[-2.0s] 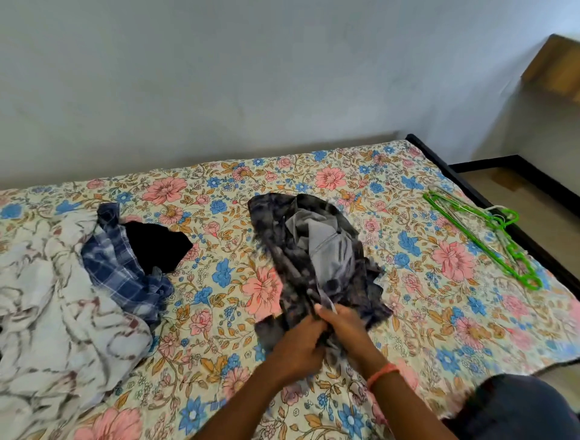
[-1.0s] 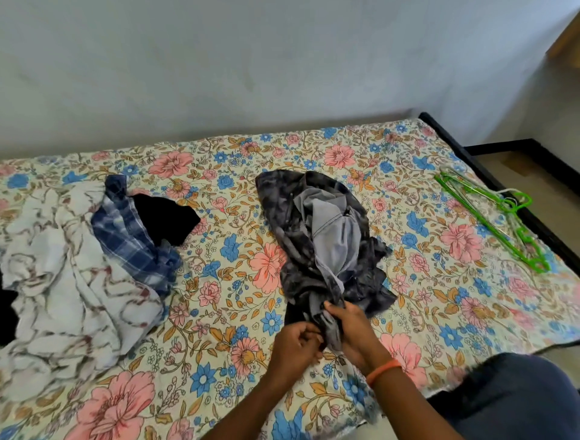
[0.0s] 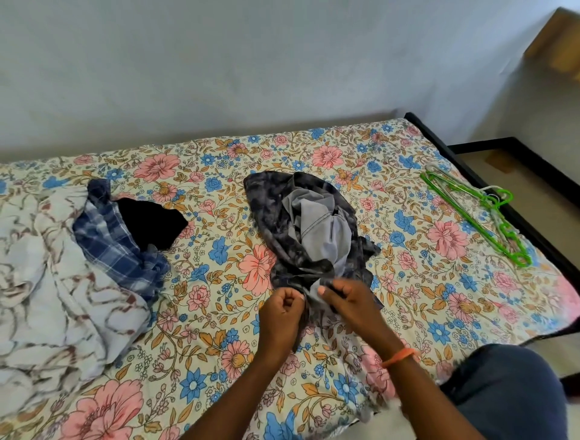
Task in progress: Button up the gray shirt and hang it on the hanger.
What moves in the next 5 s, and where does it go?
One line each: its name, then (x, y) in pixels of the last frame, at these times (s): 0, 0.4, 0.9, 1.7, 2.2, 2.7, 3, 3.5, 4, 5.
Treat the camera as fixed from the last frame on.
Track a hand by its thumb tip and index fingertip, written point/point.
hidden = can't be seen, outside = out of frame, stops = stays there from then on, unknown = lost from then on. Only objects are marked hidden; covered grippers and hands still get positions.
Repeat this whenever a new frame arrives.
dark gray patterned shirt: (312, 243) (329, 241) (322, 259) (323, 263) stops
left hand: (299, 297)/(302, 302) (286, 257)/(286, 265) (301, 336)/(299, 348) (312, 341)/(308, 352) (313, 341)/(314, 355) (320, 342)/(326, 354) (316, 339)/(321, 355) (322, 342)/(326, 347) (322, 343)/(325, 349) (315, 341)/(320, 353)
right hand: (318, 286)/(327, 302) (386, 194)/(379, 208) (314, 356)/(329, 350) (330, 362)/(336, 360) (322, 348)/(325, 357) (329, 344)/(323, 349) (325, 348)/(321, 348) (331, 345)/(323, 348) (329, 344)/(325, 359) (323, 349)/(322, 350)

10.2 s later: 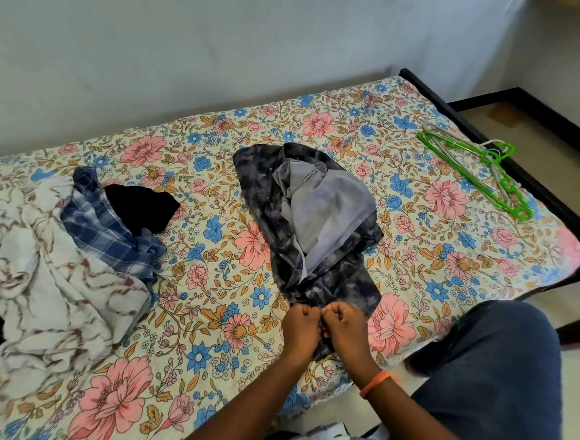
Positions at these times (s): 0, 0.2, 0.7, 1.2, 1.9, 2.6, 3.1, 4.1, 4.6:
dark gray patterned shirt: (314, 234) (315, 234) (314, 234) (315, 235) (315, 237) (316, 238) (317, 221) stops
left hand: (314, 309)/(317, 320) (314, 313)/(314, 322) (314, 323)/(313, 322) (303, 296)/(304, 294) (313, 276)/(311, 280) (324, 271)/(322, 277) (335, 243)/(333, 249) (326, 285)/(331, 293) (327, 289)/(331, 296)
right hand: (328, 315)/(323, 324) (324, 316)/(321, 322) (309, 309)/(317, 302) (316, 307)/(313, 304) (338, 286)/(331, 275) (348, 275)/(349, 273) (347, 240)/(351, 243) (334, 297)/(329, 293) (334, 291)/(332, 295)

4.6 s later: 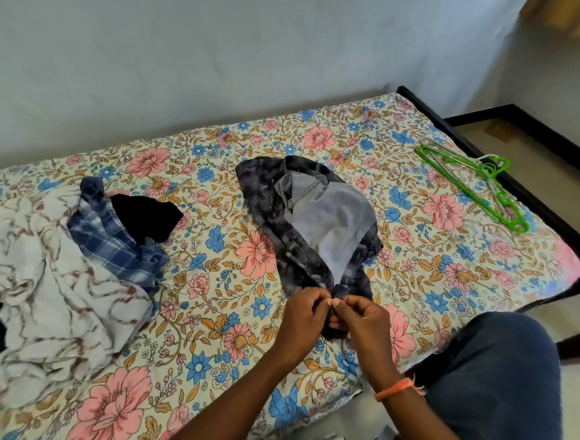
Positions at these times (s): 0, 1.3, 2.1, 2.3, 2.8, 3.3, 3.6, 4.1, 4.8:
left hand: (328, 299)/(331, 306) (322, 301)/(330, 303) (321, 295)/(322, 308) (320, 300)/(323, 309) (318, 298)/(322, 306) (325, 303)/(328, 311) (316, 325)/(311, 332) (313, 321)/(307, 324) (310, 285)/(309, 289)
right hand: (335, 301)/(332, 305) (332, 309)/(330, 310) (328, 303)/(328, 303) (327, 305)/(327, 305) (326, 307)/(321, 308) (332, 305)/(326, 311) (339, 293)/(338, 301) (331, 299)/(334, 297) (334, 291)/(335, 292)

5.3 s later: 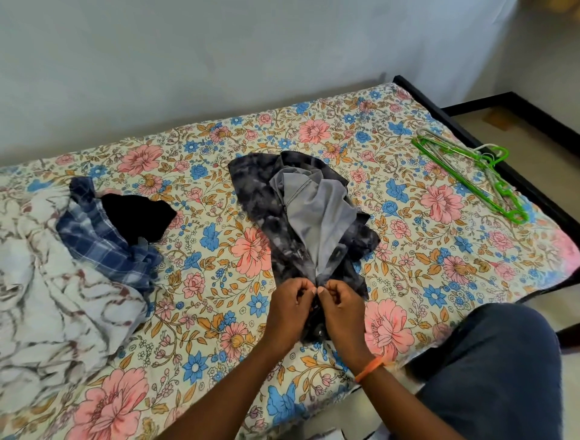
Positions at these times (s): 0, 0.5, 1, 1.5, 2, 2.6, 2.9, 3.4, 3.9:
left hand: (313, 287)/(315, 293) (308, 287)/(313, 294) (305, 285)/(312, 293) (303, 286)/(310, 290) (316, 284)/(317, 291) (304, 279)/(308, 291) (307, 279)/(313, 285) stops
right hand: (322, 288)/(319, 293) (321, 288)/(317, 294) (315, 296)/(310, 287) (308, 298)/(305, 288) (313, 290)/(311, 298) (310, 288)/(314, 283) (312, 288)/(312, 284) (313, 289)/(314, 285) (309, 283)/(308, 286)

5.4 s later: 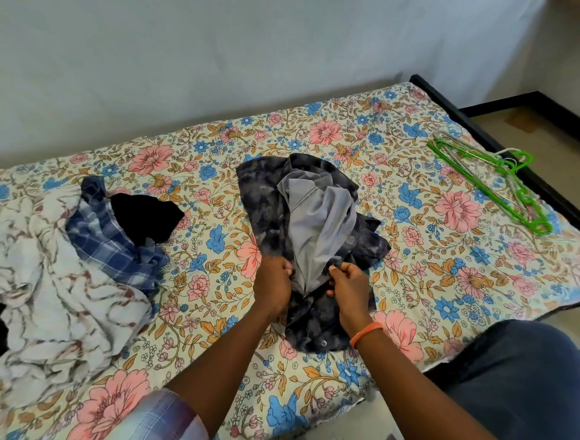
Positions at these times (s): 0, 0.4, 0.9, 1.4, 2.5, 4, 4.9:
left hand: (284, 267)/(292, 274) (313, 285)/(320, 285) (313, 285)/(319, 282) (313, 284)/(314, 277) (316, 283)/(316, 277) (316, 285)/(317, 287) (316, 285)/(319, 293)
right hand: (332, 267)/(331, 268) (325, 282)/(327, 284) (325, 288)/(323, 289) (321, 291)/(320, 292) (318, 291)/(319, 289) (315, 295)/(320, 293) (321, 292)/(319, 293)

